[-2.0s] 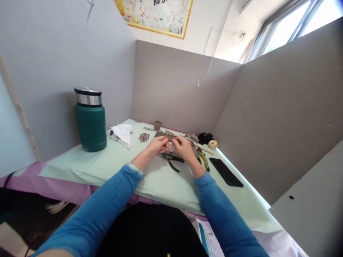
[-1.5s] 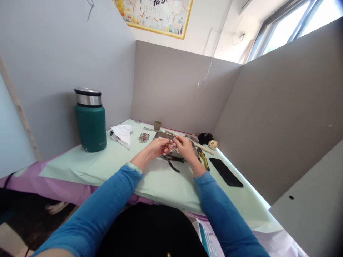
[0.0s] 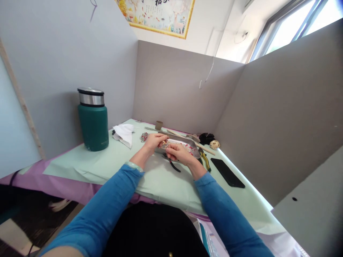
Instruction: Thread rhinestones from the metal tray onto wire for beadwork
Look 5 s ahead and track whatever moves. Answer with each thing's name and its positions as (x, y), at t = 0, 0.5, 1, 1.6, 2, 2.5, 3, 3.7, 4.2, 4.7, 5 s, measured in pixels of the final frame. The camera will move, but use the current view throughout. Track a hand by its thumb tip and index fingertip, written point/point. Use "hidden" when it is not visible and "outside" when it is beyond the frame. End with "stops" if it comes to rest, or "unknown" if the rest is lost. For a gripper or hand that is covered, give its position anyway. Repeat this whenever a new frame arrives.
small beaded wire piece: (166, 142) (167, 139) (167, 140) (171, 143) stops
left hand: (169, 137)/(167, 141) (168, 135)/(168, 139) (168, 138)/(169, 140) (173, 142)/(173, 145) (175, 143)/(174, 146) (175, 144)/(174, 148) (176, 145)/(174, 149) (177, 146)/(176, 150) (176, 145)/(175, 150) stops
right hand: (166, 150)/(169, 154) (172, 142)/(171, 148) (175, 148)/(179, 153) (190, 136)/(191, 143) (188, 142)/(184, 140) (181, 144)/(181, 141) (181, 145)/(177, 146) (176, 143)/(174, 141) stops

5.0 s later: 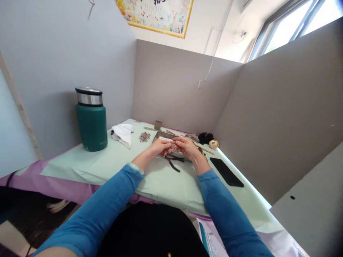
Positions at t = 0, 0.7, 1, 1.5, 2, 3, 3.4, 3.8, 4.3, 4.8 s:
left hand: (174, 145)/(173, 149) (173, 145)/(173, 149) (172, 145)/(172, 150) (173, 145)/(172, 150) (173, 144)/(172, 149) (171, 143)/(173, 142) (171, 140)/(170, 144) (170, 141)/(169, 145) (171, 142)/(168, 147) (171, 145)/(168, 151)
right hand: (176, 142)/(174, 140) (176, 143)/(174, 140) (175, 144)/(173, 140) (175, 143)/(174, 139) (174, 144)/(172, 140) (177, 141)/(173, 141) (172, 144)/(171, 149) (172, 144)/(169, 144) stops

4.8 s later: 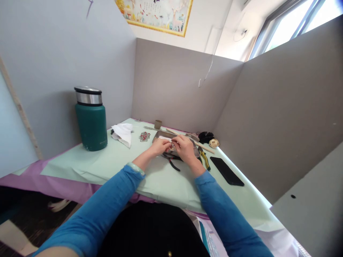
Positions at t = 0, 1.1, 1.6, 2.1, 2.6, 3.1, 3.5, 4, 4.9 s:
left hand: (171, 145)/(168, 151) (172, 147)/(172, 151) (175, 149)/(176, 152) (176, 142)/(172, 149) (173, 137)/(169, 143) (172, 139)/(171, 145) (173, 144)/(174, 149) (173, 139)/(176, 144) (172, 140)/(176, 144)
right hand: (174, 141)/(171, 142) (174, 144)/(174, 145) (177, 147)/(179, 146) (177, 139)/(177, 139) (174, 137)/(174, 139) (175, 137)/(174, 138) (175, 140)/(175, 144) (181, 133)/(177, 136) (176, 139)/(175, 142)

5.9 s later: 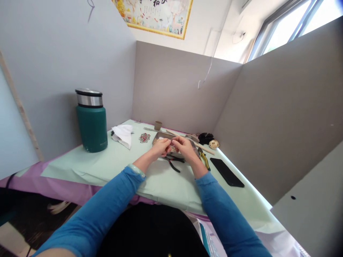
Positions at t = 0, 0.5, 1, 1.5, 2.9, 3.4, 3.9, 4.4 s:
black-handled pliers: (173, 161) (173, 161) (173, 161) (172, 163) (182, 153) (178, 152) (178, 152) (168, 161)
right hand: (174, 141)/(173, 142) (172, 142)/(171, 144) (173, 141)/(172, 144) (168, 162)/(171, 162) (178, 144)/(175, 141) (172, 140)/(172, 142) (174, 138)/(174, 141) (161, 155)/(166, 155)

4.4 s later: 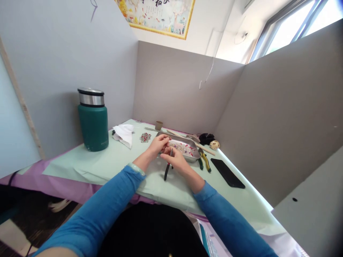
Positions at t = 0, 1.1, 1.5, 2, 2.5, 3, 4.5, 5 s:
black-handled pliers: (169, 161) (169, 149) (176, 150) (175, 147) stops
left hand: (171, 139)/(171, 140) (166, 133)/(168, 135) (168, 137)/(169, 138) (170, 139)/(171, 140) (169, 140)/(171, 141) (169, 141)/(171, 141) (172, 140)/(171, 143) (170, 138)/(170, 138)
right hand: (162, 155)/(167, 155) (169, 156)/(164, 152) (172, 149)/(167, 147) (174, 148)/(174, 153) (176, 149)/(176, 151) (175, 150)/(176, 154) (174, 148)/(174, 157) (176, 147)/(178, 150)

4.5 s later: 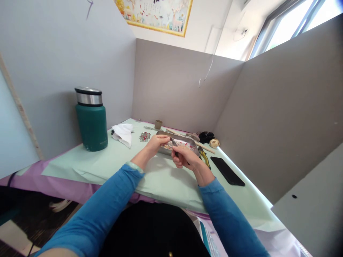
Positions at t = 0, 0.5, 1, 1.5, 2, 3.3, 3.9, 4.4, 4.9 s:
right hand: (173, 147)/(173, 156) (175, 145)/(177, 149) (178, 145)/(182, 145) (176, 146)/(178, 148) (168, 146)/(169, 153) (176, 147)/(178, 149) (173, 147)/(175, 154) (172, 147)/(174, 154) (175, 146)/(177, 150)

